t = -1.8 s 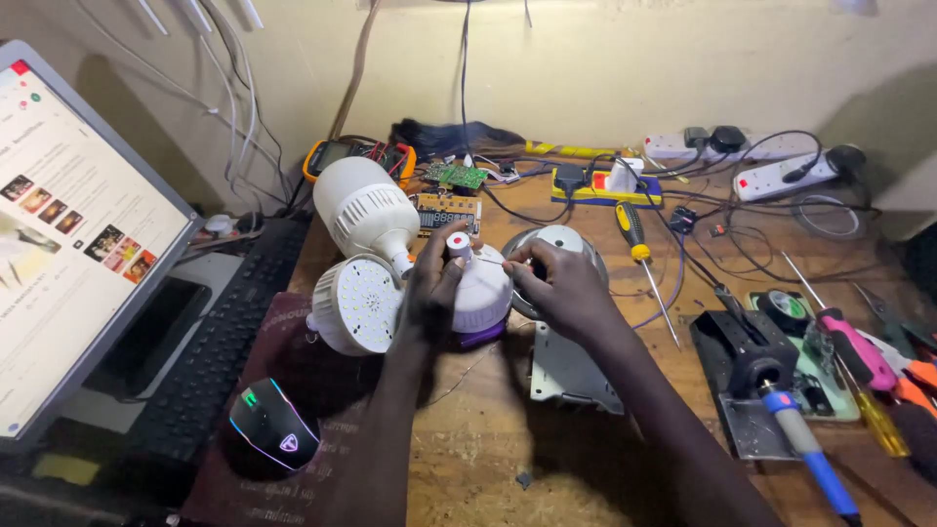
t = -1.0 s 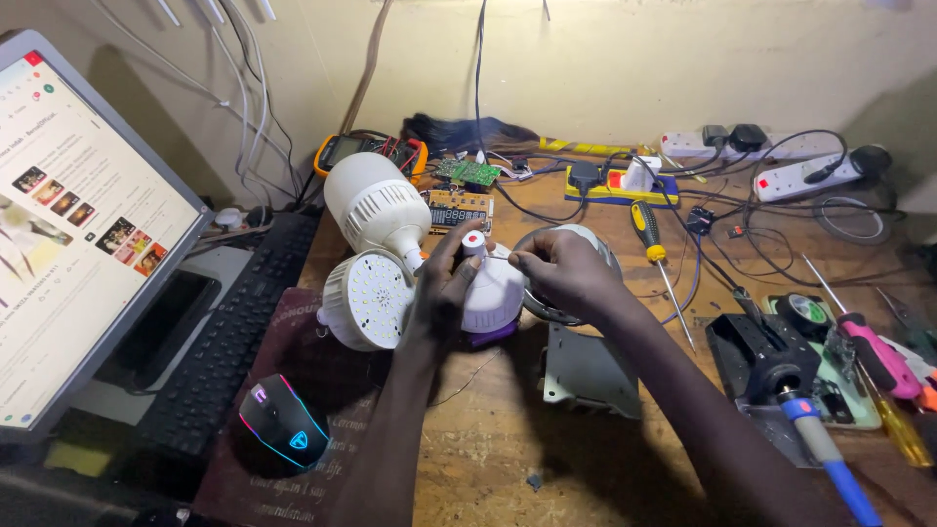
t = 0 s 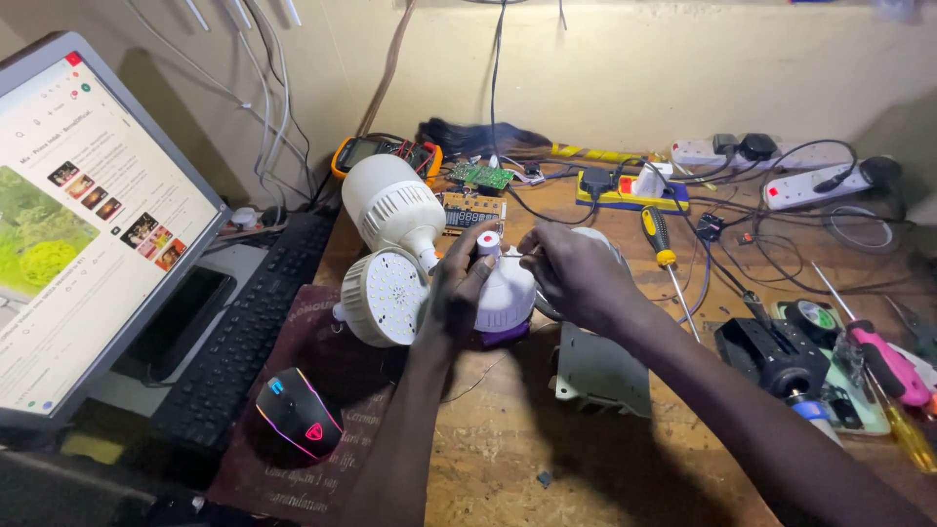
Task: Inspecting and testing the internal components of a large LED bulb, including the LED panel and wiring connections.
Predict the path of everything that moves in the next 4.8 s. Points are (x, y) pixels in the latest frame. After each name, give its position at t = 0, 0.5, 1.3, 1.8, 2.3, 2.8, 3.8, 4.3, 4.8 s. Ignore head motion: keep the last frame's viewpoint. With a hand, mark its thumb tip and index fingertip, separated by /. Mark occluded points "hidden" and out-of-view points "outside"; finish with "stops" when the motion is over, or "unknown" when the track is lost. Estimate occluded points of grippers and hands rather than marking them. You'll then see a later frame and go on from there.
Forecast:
right hand: (531, 259)/(533, 251) (528, 271)/(521, 267) (522, 269)/(517, 262) (521, 265)/(523, 264) (524, 263)/(525, 278) (530, 274)/(529, 268) (530, 273)/(526, 291) (537, 279)/(533, 269) (528, 272)/(534, 271)

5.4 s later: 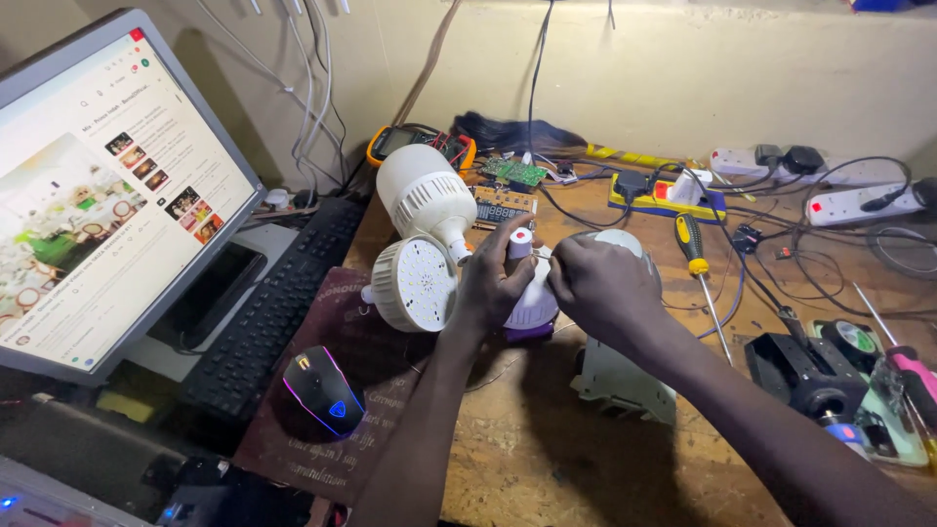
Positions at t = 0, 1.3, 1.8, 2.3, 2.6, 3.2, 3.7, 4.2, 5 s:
white LED bulb housing with orange neck: (531, 291) (535, 292) (542, 275) (534, 274) (534, 279) (532, 282) (530, 287) stops
small red and yellow screwdriver: (546, 258) (558, 248) (669, 258) (636, 256) (563, 255) (561, 258) (549, 261) stops
left hand: (530, 260)/(533, 213) (529, 259)/(537, 209) (543, 246)/(525, 201) (516, 249)/(524, 215) (520, 255)/(525, 212) stops
right hand: (555, 263)/(564, 269) (541, 264)/(549, 253) (642, 262)/(645, 254) (615, 266)/(619, 248) (566, 258)/(562, 252) (571, 262)/(558, 258) (551, 265)/(548, 263) (556, 261)/(549, 251) (542, 258)/(549, 263)

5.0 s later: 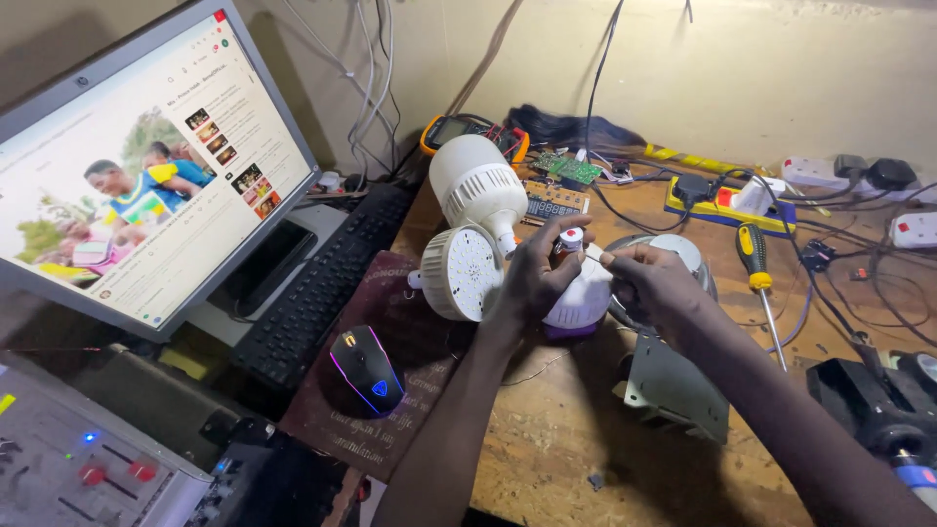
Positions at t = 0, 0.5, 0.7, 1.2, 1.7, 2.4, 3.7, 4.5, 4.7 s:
right hand: (599, 258)/(604, 265) (596, 272)/(600, 258) (595, 272)/(598, 278) (605, 274)/(601, 261) (610, 277)/(605, 272) (599, 271)/(602, 266) (593, 284)/(604, 269) (592, 272)/(597, 261) (593, 280)/(594, 274)

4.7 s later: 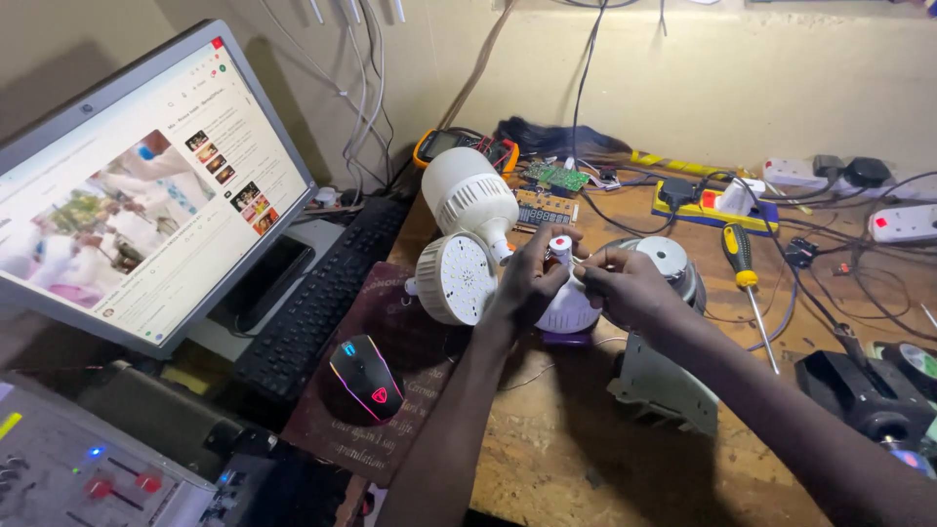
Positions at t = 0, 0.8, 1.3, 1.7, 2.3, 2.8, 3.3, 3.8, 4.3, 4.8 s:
white LED bulb housing with orange neck: (567, 297) (561, 300) (563, 302) (568, 299) (566, 299) (564, 299) (564, 301) (567, 301) (574, 302) (578, 281)
small red and yellow screwdriver: (584, 265) (582, 264) (580, 264) (599, 280) (587, 272) (586, 263) hidden hidden hidden (593, 244)
left hand: (558, 269)/(579, 235) (560, 267)/(578, 239) (563, 267)/(580, 238) (560, 268)/(580, 238) (556, 267)/(578, 236) (558, 271)/(581, 238) (557, 264)/(579, 232) (560, 260)/(581, 229) (569, 261)/(591, 233) (569, 245)/(582, 214)
right hand: (583, 283)/(583, 277) (584, 286)/(588, 277) (588, 285)/(586, 283) (575, 266)/(581, 277) (581, 278)/(580, 271) (597, 278)/(595, 264) (570, 265)/(580, 269) (571, 266)/(583, 269) (576, 270)/(592, 267) (583, 254)/(584, 255)

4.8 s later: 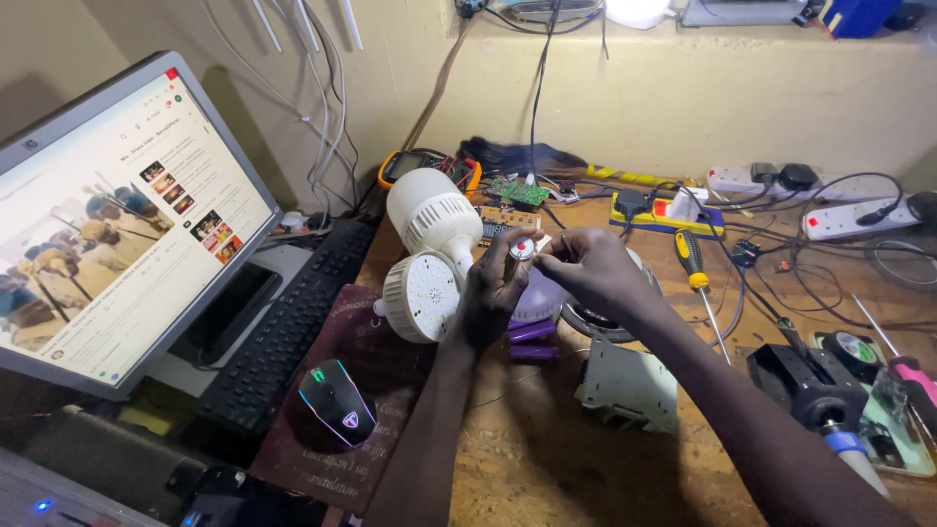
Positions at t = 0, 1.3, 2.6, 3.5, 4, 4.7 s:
white LED bulb housing with orange neck: (536, 290) (545, 303) (530, 255) (530, 262) (533, 272) (534, 247)
small red and yellow screwdriver: (550, 253) hidden (662, 269) (624, 310) (601, 336) hidden
left hand: (525, 256)/(536, 226) (533, 256)/(542, 230) (481, 217)/(483, 208) (482, 223)/(480, 210) (472, 216)/(481, 219) (499, 270)/(483, 233)
right hand: (541, 264)/(543, 264) (551, 268)/(559, 266) (635, 266)/(634, 259) (549, 262)/(560, 277) (553, 274)/(555, 281) (565, 227)/(583, 257)

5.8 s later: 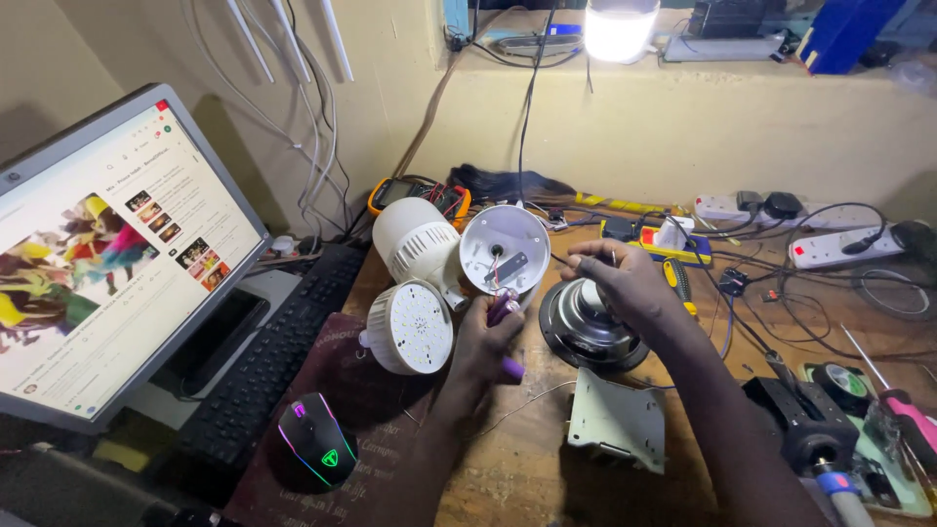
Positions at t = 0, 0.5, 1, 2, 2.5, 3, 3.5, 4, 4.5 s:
small red and yellow screwdriver: (577, 263) (607, 300) (671, 439) (697, 436) (697, 436) (697, 436) hidden hidden hidden
round LED panel with attached purple batteries: (504, 306) (531, 319) (533, 318) (584, 301) (581, 303) (574, 305) (544, 292) stops
blue and grey soldering iron: (846, 505) (846, 505) (846, 505) (903, 503) outside (898, 460) (642, 362) (617, 362) (623, 361)
left hand: (526, 313)/(512, 307) (514, 306)/(523, 306) (530, 324)/(519, 304) (563, 308)/(552, 287) (559, 308)/(551, 295) (550, 307)/(544, 290) (536, 296)/(539, 280) (537, 298)/(535, 283) (537, 298)/(530, 280)
right hand: (572, 264)/(569, 256) (605, 307)/(601, 287) (646, 366)/(634, 354) (855, 495)/(838, 494) outside (860, 449)/(877, 433) (619, 361)/(632, 351) (602, 369)/(614, 353) (606, 364)/(619, 350)

